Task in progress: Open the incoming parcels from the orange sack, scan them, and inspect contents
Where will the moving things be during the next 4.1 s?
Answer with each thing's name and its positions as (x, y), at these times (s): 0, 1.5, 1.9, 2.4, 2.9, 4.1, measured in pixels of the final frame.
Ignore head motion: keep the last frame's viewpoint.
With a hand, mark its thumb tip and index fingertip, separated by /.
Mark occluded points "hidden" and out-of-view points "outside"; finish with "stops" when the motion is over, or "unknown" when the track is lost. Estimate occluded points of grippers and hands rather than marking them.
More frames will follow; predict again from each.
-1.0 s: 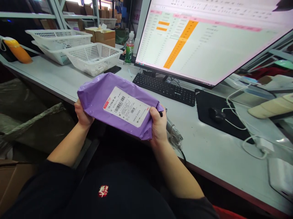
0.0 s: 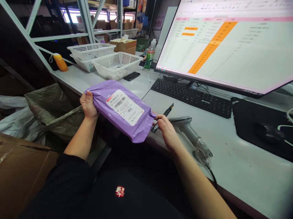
purple plastic mailer bag: (121, 109) (124, 111) (132, 114) (135, 111) (136, 98) (127, 108)
black utility knife: (163, 117) (162, 117) (168, 115) (179, 109) (179, 107) (148, 110)
left hand: (88, 90)/(95, 95) (91, 96)/(97, 98) (110, 100)/(114, 100) (111, 89)/(116, 96) (122, 102)/(120, 102) (111, 115)/(110, 118)
right hand: (156, 119)/(153, 119) (149, 121)/(150, 122) (153, 119)/(155, 119) (158, 118)/(160, 119) (167, 117)/(182, 97) (147, 113)/(144, 105)

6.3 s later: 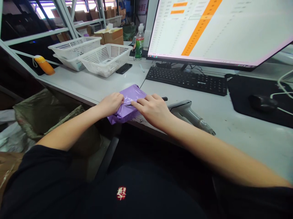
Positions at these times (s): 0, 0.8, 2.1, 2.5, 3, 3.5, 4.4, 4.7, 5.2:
purple plastic mailer bag: (127, 103) (130, 105) (131, 102) (127, 104) (126, 107) (128, 108) (133, 108) (134, 111) (141, 103)
black utility knife: (151, 101) (158, 88) (184, 98) (189, 103) stops
left hand: (122, 102)/(122, 103) (122, 100)/(120, 101) (126, 98)/(124, 98) (127, 98)/(130, 96) (127, 100)/(132, 96) (121, 101)/(121, 104) (117, 104)/(113, 109) (122, 120)/(116, 116) (142, 113)/(142, 118)
right hand: (140, 104)/(134, 103) (161, 91)/(151, 85) (177, 94)/(175, 93) (137, 102)/(131, 102) (131, 103)/(134, 106) (134, 114)/(140, 114) (138, 126)/(143, 126) (152, 125)/(154, 127) (184, 112)/(181, 107)

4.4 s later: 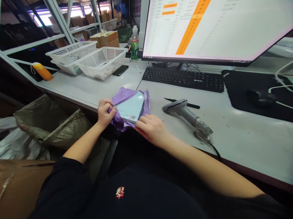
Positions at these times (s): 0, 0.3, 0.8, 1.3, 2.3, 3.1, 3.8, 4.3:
purple plastic mailer bag: (129, 110) (130, 112) (137, 105) (137, 105) (136, 107) (126, 105) (121, 113) (124, 118)
gray handheld barcode scanner: (187, 116) (187, 116) (190, 112) (206, 101) (196, 113) stops
light blue product box: (131, 106) (131, 106) (131, 106) (131, 106) (142, 102) (131, 90) (124, 104) (129, 97)
left hand: (114, 106)/(110, 112) (119, 122)/(113, 118) (138, 114)/(139, 120) (138, 116)/(138, 120) (132, 117)/(127, 117) (111, 98)/(105, 101) unknown
right hand: (135, 127)/(139, 127) (149, 126)/(151, 128) (180, 112)/(178, 107) (190, 103)/(186, 99) (197, 88)/(195, 82) (142, 107)/(137, 97) (133, 126)/(134, 130) (140, 107)/(141, 86)

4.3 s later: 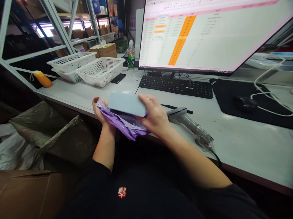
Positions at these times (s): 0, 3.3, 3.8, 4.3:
gray JDL parcel: hidden outside outside (256, 132)
right hand: (137, 113)/(138, 94) outside unknown

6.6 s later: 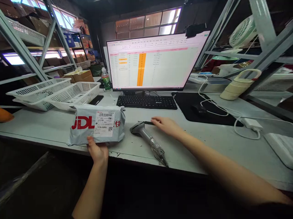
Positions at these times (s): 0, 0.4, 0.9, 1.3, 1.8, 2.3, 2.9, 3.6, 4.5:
gray JDL parcel: (97, 125) (91, 123) (93, 125) (95, 126) (93, 125) (98, 120) (93, 122) stops
left hand: (87, 135)/(91, 126) (80, 133)/(90, 122) (77, 136)/(89, 123) (79, 135)/(89, 125) (75, 136)/(88, 123) (81, 134)/(90, 124) (85, 137)/(86, 127) (83, 136)/(86, 127) (82, 135)/(86, 127)
right hand: (152, 121)/(150, 120) (173, 109)/(170, 103) (170, 110)/(166, 106) (167, 110)/(163, 106) (165, 108)/(163, 104) (162, 104)/(159, 101) (149, 125)/(147, 120) (152, 122)/(150, 116) (152, 123)/(150, 118)

